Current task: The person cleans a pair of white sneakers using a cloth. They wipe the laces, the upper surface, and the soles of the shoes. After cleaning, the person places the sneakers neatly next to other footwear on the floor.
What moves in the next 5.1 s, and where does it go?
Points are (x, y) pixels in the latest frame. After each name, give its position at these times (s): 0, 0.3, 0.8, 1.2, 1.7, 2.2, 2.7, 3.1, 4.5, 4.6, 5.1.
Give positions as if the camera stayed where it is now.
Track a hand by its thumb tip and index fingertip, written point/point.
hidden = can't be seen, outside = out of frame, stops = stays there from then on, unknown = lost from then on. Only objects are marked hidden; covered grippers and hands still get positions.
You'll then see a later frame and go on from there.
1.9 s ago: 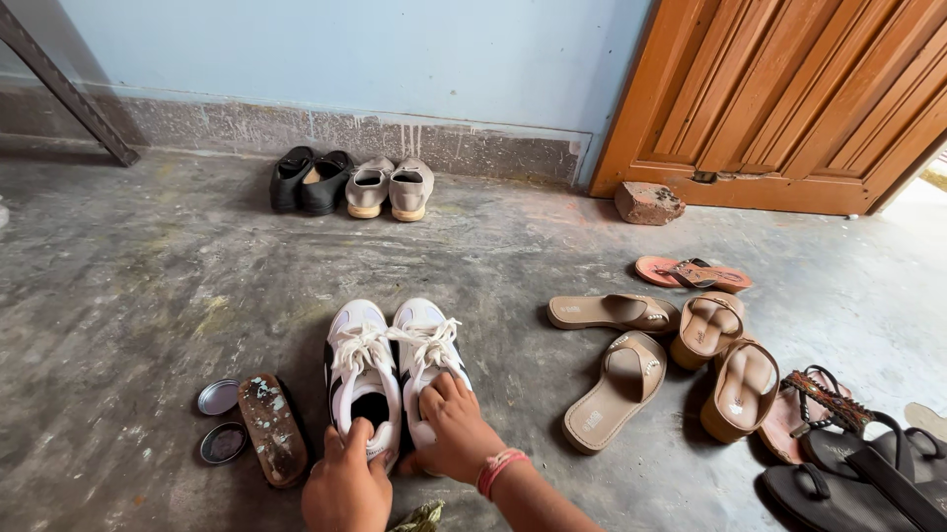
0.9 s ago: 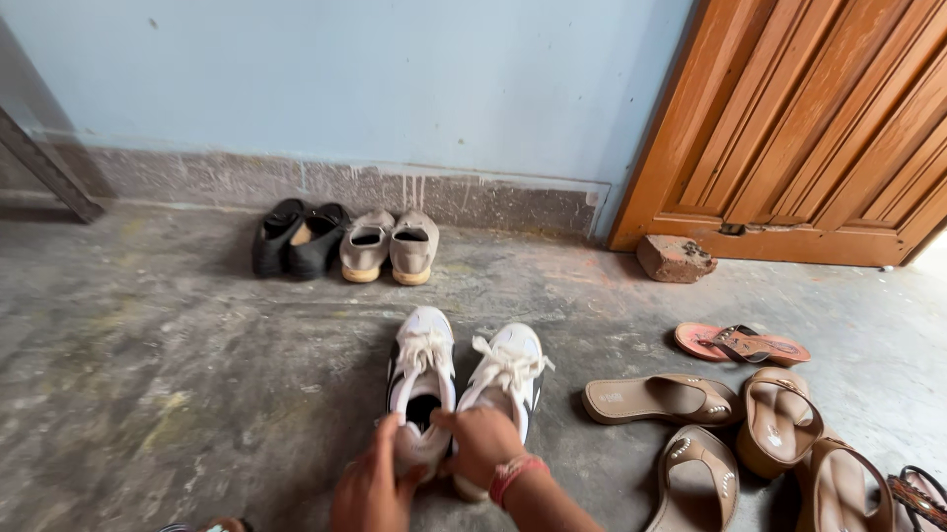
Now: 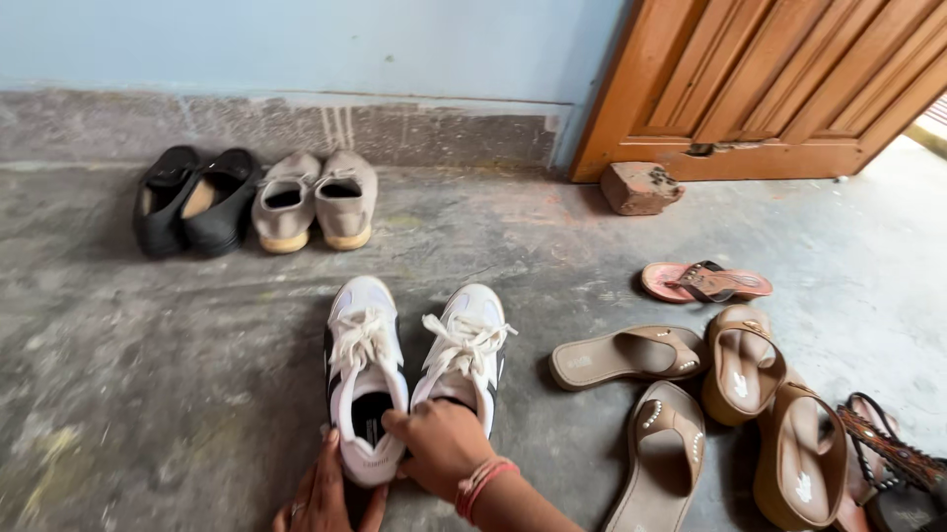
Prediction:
white sneaker with black stripes: (365, 377) (384, 320) (406, 261) (398, 237) (405, 201) (403, 187) (404, 188) (403, 184) (412, 174) stops
white sneaker with black stripes: (462, 366) (457, 308) (472, 241) (462, 221) (458, 185) (455, 184) (457, 193) (456, 191) (465, 184) stops
left hand: (385, 489)/(329, 429) (396, 426)/(345, 368) (417, 354)/(381, 303) (415, 380)/(409, 355) (418, 338)/(414, 320) (414, 317)/(410, 270) (422, 296)/(411, 256) (421, 292)/(412, 254) (418, 280)/(407, 249) (415, 280)/(405, 244) (396, 359)/(397, 321)
right hand: (403, 469)/(396, 431) (419, 401)/(417, 372) (451, 323)/(442, 294) (433, 289)/(429, 268) (437, 249)/(416, 204) (447, 238)/(488, 203) (458, 256)/(481, 225) (458, 255)/(480, 223) (452, 265)/(488, 226) (440, 278)/(472, 227) (421, 384)/(418, 327)

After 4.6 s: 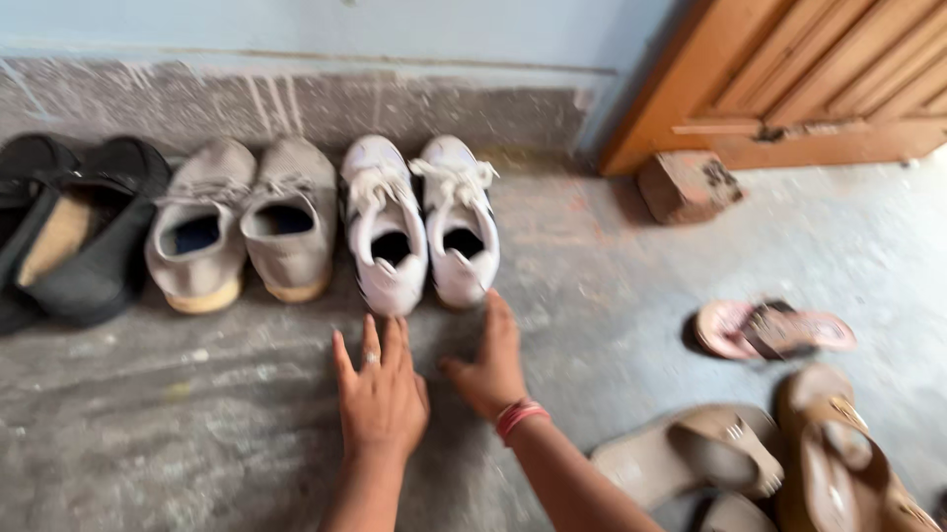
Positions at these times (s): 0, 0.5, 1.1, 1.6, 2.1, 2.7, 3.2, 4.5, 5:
flat tan sandal: (735, 516) (735, 516) (735, 516) (735, 516) (735, 516) (735, 516) outside outside outside
left hand: (410, 373)/(395, 320) (386, 503)/(386, 442) outside outside outside outside outside outside outside
right hand: (443, 362)/(490, 293) outside/(420, 480) outside outside outside outside outside outside outside

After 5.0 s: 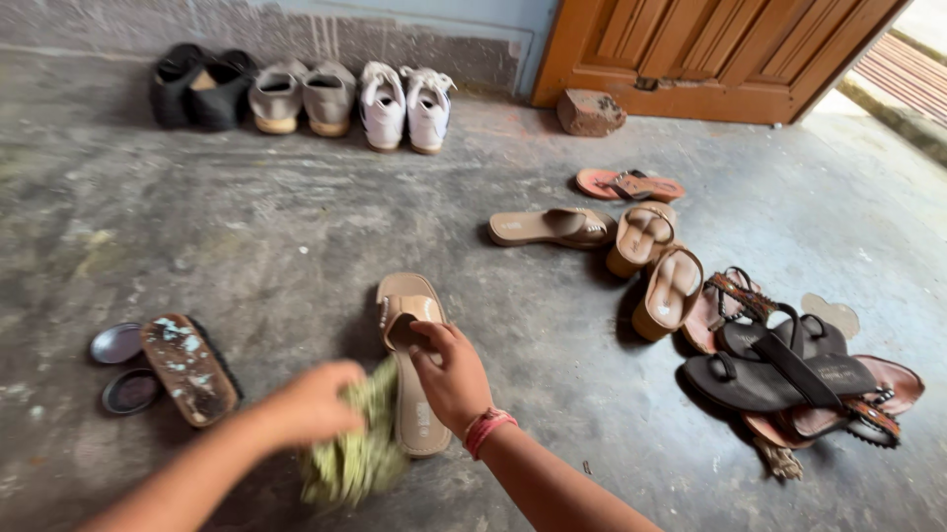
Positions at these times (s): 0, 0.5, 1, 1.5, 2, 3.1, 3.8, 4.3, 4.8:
flat tan sandal: (413, 362) (384, 382) (384, 382) (384, 382) (384, 382) (384, 382) (384, 382) (365, 350) (368, 339)
green striped cloth: (357, 440) (339, 328) (375, 329) (347, 337) (348, 334) (355, 316) (378, 330) (320, 361) (312, 338)
left hand: (358, 422)/(360, 395) (298, 289)/(296, 302) (321, 313)/(318, 284) (331, 277)/(344, 305) (308, 271)/(316, 298) (341, 296)/(322, 296) (385, 323)/(381, 327) (325, 330)/(309, 326) (316, 330)/(298, 316)
right hand: (414, 349)/(414, 321) (390, 321)/(384, 310) (445, 299)/(410, 319) (440, 290)/(438, 300) (414, 260)/(375, 279) (388, 295)/(352, 306) (417, 311)/(380, 321) (392, 318)/(385, 320) (392, 340)/(384, 342)

